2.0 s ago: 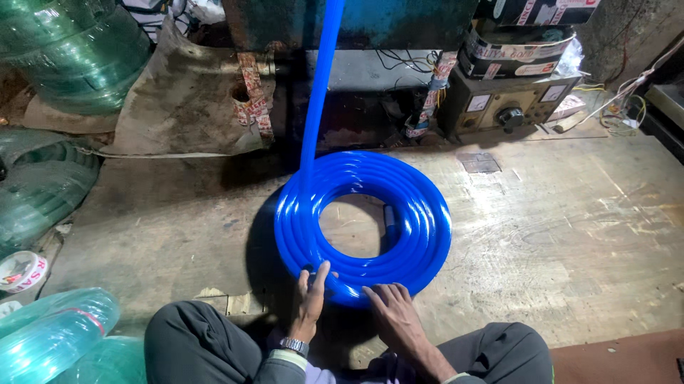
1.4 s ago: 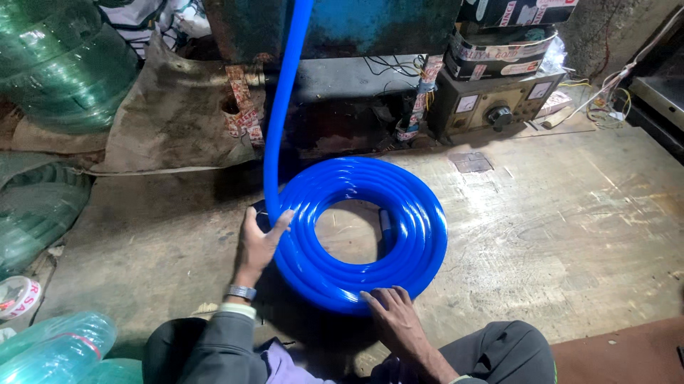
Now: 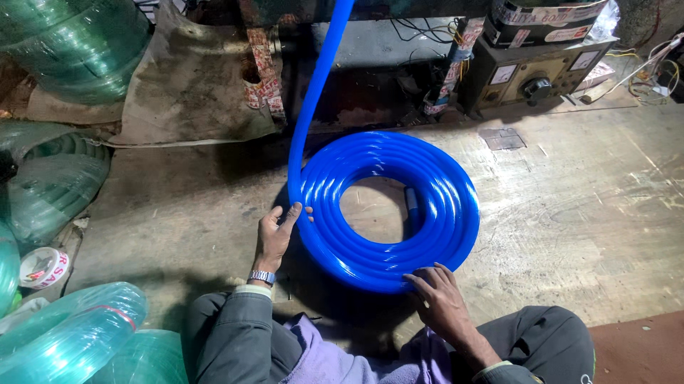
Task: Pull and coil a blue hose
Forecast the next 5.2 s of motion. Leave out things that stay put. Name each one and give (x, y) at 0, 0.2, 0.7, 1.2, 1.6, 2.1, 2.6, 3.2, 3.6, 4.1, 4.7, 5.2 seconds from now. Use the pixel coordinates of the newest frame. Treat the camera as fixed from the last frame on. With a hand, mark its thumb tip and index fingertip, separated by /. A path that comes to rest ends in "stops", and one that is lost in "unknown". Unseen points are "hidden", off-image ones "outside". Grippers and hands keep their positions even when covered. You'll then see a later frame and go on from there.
blue hose: (379, 156) (380, 155) (380, 154) (378, 153) (376, 152) (371, 151) (366, 151) (369, 150) (371, 149) (373, 147) (364, 140) (365, 139)
left hand: (300, 203)/(291, 220) (302, 205)/(291, 222) (302, 209)/(299, 222) (303, 212)/(287, 197) (302, 201)/(291, 193) (296, 201)/(292, 181) (295, 195)/(293, 180) (296, 199)/(296, 186) (300, 199)/(298, 186) (302, 187)/(300, 173) stops
right hand: (411, 294)/(403, 276) (414, 295)/(402, 275) (399, 296)/(389, 274) (396, 298)/(385, 277) (394, 299)/(383, 275) (342, 283)/(335, 256) (345, 281)/(334, 257) (338, 282)/(332, 256) (340, 273)/(332, 253) (374, 107)/(363, 81) (377, 26)/(381, 9) (414, 37)/(421, 21)

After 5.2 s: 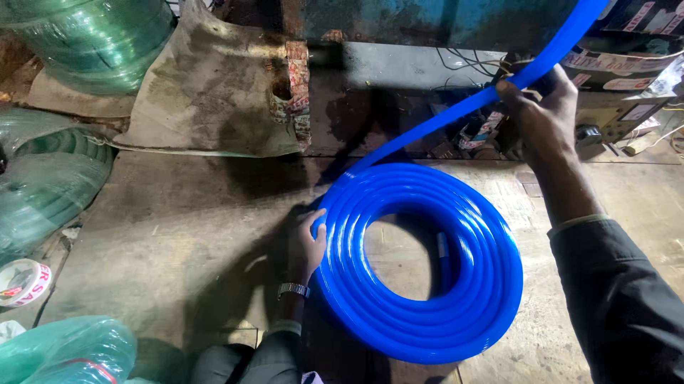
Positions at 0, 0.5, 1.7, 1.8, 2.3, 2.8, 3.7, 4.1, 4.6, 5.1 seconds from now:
right hand: (499, 85)/(510, 67) (477, 116)/(499, 104) (470, 139)/(493, 133) (472, 142)/(494, 136) (463, 150)/(485, 145) (464, 152)/(486, 149) (518, 141)/(542, 134) (498, 153)/(526, 150) (498, 168)/(522, 162) (499, 181)/(522, 174)

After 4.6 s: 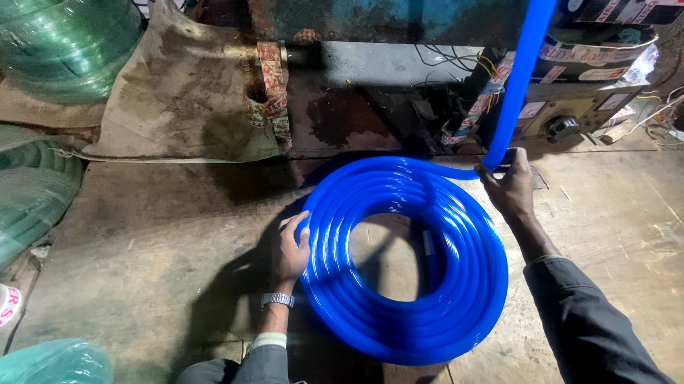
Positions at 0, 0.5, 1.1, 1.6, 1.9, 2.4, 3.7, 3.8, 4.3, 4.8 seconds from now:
blue hose: (394, 186) (394, 186) (394, 187) (396, 189) (396, 189) (397, 189) (410, 192) stops
left hand: (305, 229)/(307, 212) (304, 228)/(307, 211) (301, 227)/(305, 211) (304, 232)/(305, 215) (303, 232)/(304, 215) (303, 228)/(304, 210) (313, 269)/(295, 243) (312, 270)/(295, 243) (312, 268)/(295, 245) (463, 168)/(442, 139)
right hand: (478, 164)/(502, 158) (480, 177)/(502, 169) (488, 177)/(501, 162) (528, 175)/(544, 166) (531, 190)/(550, 185) (509, 210)/(535, 208) (498, 263)/(516, 252) (499, 265)/(516, 254) (493, 269)/(508, 258) (488, 280)/(496, 262)

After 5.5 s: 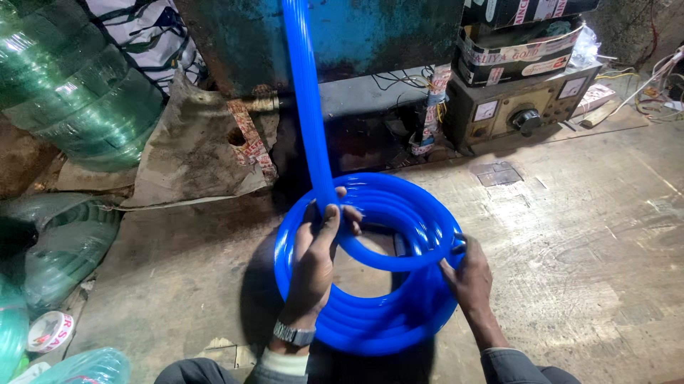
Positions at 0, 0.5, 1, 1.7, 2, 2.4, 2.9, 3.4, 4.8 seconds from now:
left hand: (334, 205)/(347, 193) (357, 242)/(362, 257) (358, 252)/(354, 286) (355, 266)/(362, 295) (353, 268)/(362, 297) (347, 270)/(362, 296) (344, 276)/(360, 300) (338, 284)/(352, 302) (297, 243)/(280, 260)
right hand: (439, 259)/(454, 234) (448, 236)/(447, 239) (445, 239)/(456, 233) (439, 249)/(455, 235) (438, 254)/(454, 245) (444, 259)/(453, 238) (429, 268)/(435, 250) (405, 323)/(397, 306) (419, 337)/(406, 321)

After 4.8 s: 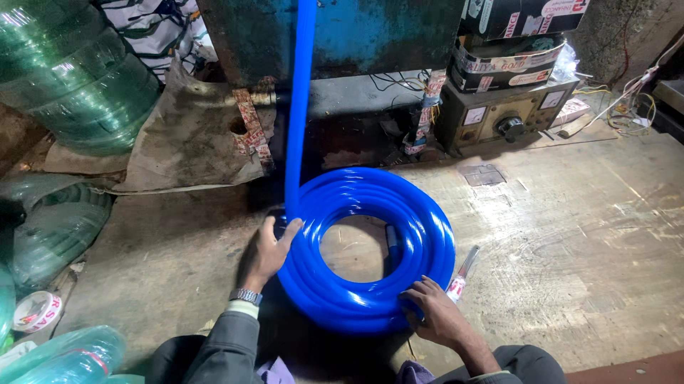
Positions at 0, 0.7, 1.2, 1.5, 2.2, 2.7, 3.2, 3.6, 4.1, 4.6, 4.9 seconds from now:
blue hose: (359, 191) (350, 189) (344, 189) stops
left hand: (300, 221)/(282, 237) (289, 240)/(292, 251) (290, 241)/(296, 250) (289, 243)/(292, 252) (286, 241)/(288, 241) (285, 232)/(274, 220) (290, 239)/(277, 224) (291, 241)/(279, 226) stops
right hand: (408, 313)/(396, 300) (379, 316)/(372, 302) (380, 316)/(371, 305) (369, 313)/(368, 303) (329, 312)/(326, 296) (328, 312)/(326, 294) (312, 301)/(312, 283) stops

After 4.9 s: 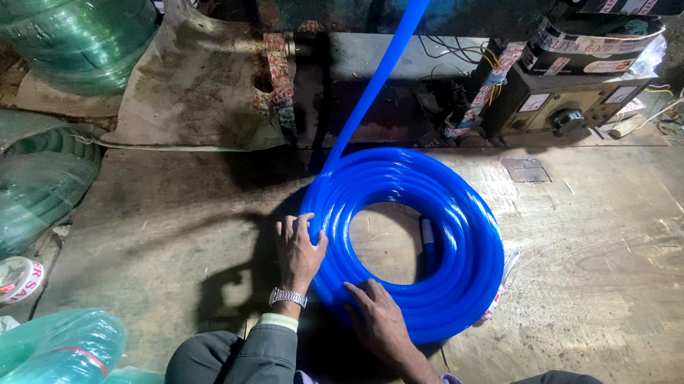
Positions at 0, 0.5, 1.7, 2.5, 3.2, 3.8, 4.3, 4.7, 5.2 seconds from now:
left hand: (320, 232)/(312, 217) (325, 221)/(321, 200) (318, 219)/(320, 199) (316, 222)/(323, 201) (319, 217)/(323, 204) (316, 227)/(320, 201) (318, 226)/(321, 201) (317, 224)/(320, 204) (300, 221)/(303, 200)
right hand: (347, 306)/(345, 283) (346, 308)/(344, 281) (445, 70)/(460, 58) (486, 94)/(497, 82) (463, 125)/(478, 121) (458, 134)/(470, 127) (453, 143)/(465, 140) (450, 151)/(462, 147) (471, 127)/(484, 114)

